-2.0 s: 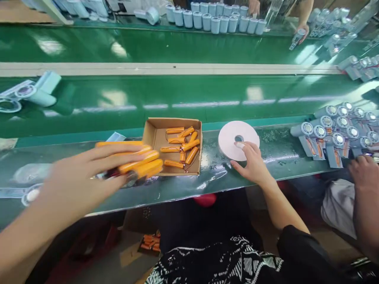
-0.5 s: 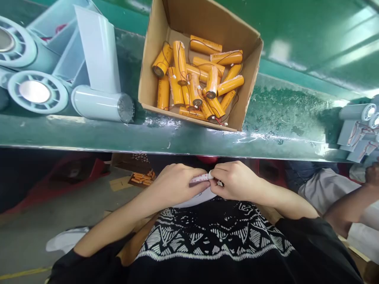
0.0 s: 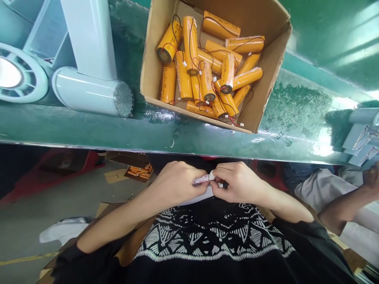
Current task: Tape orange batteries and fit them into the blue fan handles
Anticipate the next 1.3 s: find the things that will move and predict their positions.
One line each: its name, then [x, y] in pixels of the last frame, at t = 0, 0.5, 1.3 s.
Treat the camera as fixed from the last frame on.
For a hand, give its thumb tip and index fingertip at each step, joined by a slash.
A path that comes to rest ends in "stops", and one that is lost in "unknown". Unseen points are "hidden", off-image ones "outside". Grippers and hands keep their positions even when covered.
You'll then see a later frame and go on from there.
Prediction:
white tape roll: [199, 191] [205, 185] [212, 186]
left hand: [204, 180]/[195, 189] [204, 182]/[195, 190] [212, 185]/[201, 192]
right hand: [214, 180]/[217, 186] [213, 182]/[216, 187] [221, 186]/[224, 192]

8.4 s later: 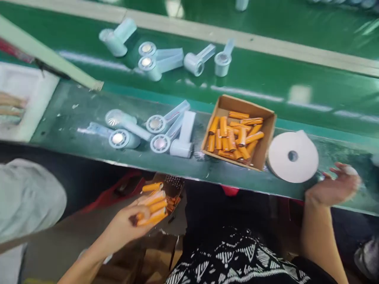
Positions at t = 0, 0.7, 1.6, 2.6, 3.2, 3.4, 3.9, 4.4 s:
white tape roll: [293, 156] [293, 156] [221, 189] [201, 159] [228, 154] stops
orange battery: hidden hidden hidden hidden outside outside outside [308, 79]
light blue fan housing: [223, 60] [223, 60] [223, 60] [223, 60] [223, 60] [223, 60] [267, 90] [270, 92]
left hand: [156, 215]/[142, 224] [298, 195]/[296, 178] [220, 201]/[224, 199] [193, 184]/[211, 175] [218, 184]/[232, 157] [278, 70]/[260, 79] [262, 95]/[264, 90] [275, 84]/[272, 87]
right hand: [348, 167]/[335, 160] [323, 159]/[317, 150] outside [251, 177]/[254, 174] outside [358, 61]/[355, 55] [359, 119]/[373, 110] [291, 91]/[290, 86]

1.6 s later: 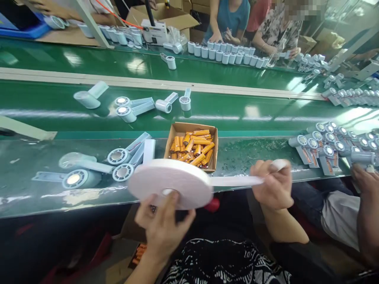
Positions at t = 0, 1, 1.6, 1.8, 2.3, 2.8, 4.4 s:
white tape roll: [170, 185] [161, 175] [185, 165] [183, 166] [183, 166] [183, 166] [143, 149]
orange battery: hidden [201, 157] [254, 104] [234, 106] [255, 126] [225, 115] [251, 113]
light blue fan housing: [185, 100] [185, 100] [185, 100] [185, 100] [212, 114] [213, 117] [241, 112]
left hand: [184, 207]/[176, 194] [157, 201]/[169, 184] [179, 191]/[186, 165] [202, 102]/[196, 108] [207, 117]/[209, 114] [213, 109]/[213, 111] [140, 171]/[153, 160]
right hand: [268, 179]/[272, 173] [193, 171]/[195, 168] [261, 91]/[267, 82] [232, 94]/[236, 90] [253, 120]/[260, 114] [222, 111]/[222, 109] [190, 184]/[192, 184]

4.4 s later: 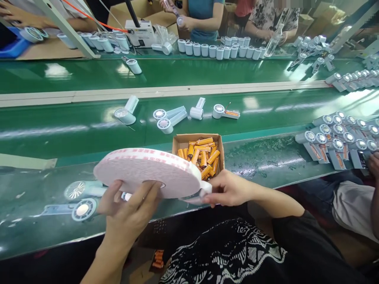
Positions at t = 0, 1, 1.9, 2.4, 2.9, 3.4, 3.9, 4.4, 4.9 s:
white tape roll: [148, 174] [172, 168] [178, 169] [178, 166] [186, 166] [200, 171] stops
orange battery: hidden [215, 158] [223, 161] [225, 158] [244, 156] [283, 120] [290, 129] [260, 108] [251, 113]
light blue fan housing: [198, 110] [198, 110] [198, 110] [198, 110] [198, 110] [198, 110] [239, 112] [238, 118] [240, 117]
left hand: [148, 196]/[160, 186] [165, 191]/[176, 171] [171, 192]/[193, 181] [176, 189]/[194, 174] [195, 192]/[199, 172] [230, 125]/[223, 118] [225, 124]/[226, 122] [222, 125]/[226, 126] [232, 122]/[232, 122]
right hand: [203, 211]/[205, 207] [213, 161]/[210, 151] [215, 168]/[209, 160] [213, 161]/[209, 148] [238, 155]/[236, 143] [275, 127]/[280, 117] [283, 136]/[282, 129] [251, 116]/[252, 111] [245, 121]/[245, 115]

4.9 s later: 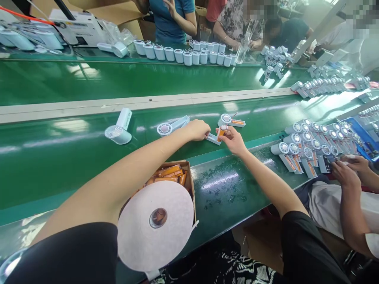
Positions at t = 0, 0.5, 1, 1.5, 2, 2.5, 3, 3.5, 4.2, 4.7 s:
white tape roll: [156, 223] [156, 223] [156, 230] [119, 241] [114, 222] [117, 215] [122, 213] [120, 215] [131, 215] [149, 226]
orange battery: [221, 134] [217, 137] [220, 137] [212, 161] stops
orange battery: hidden hidden hidden hidden hidden [173, 183] [200, 190] [188, 200] [203, 198] [258, 156]
light blue fan housing: [210, 137] [212, 137] [210, 133] [200, 158] stops
left hand: [205, 137]/[205, 137] [209, 135]/[211, 131] [180, 217]/[182, 202] outside/[110, 247] [121, 257]/[114, 240] [125, 249]/[120, 227] [130, 247]/[123, 226] [133, 245]/[132, 225] [164, 241]/[145, 218] [190, 170]/[180, 171]
right hand: [218, 138]/[218, 130] [217, 140]/[213, 134] [217, 137]/[216, 135] [197, 174]/[193, 167] [175, 177]/[172, 177] [180, 189]/[184, 182] [201, 203]/[198, 189] [187, 211]/[180, 204] [190, 207]/[198, 182] [254, 158]/[265, 146]

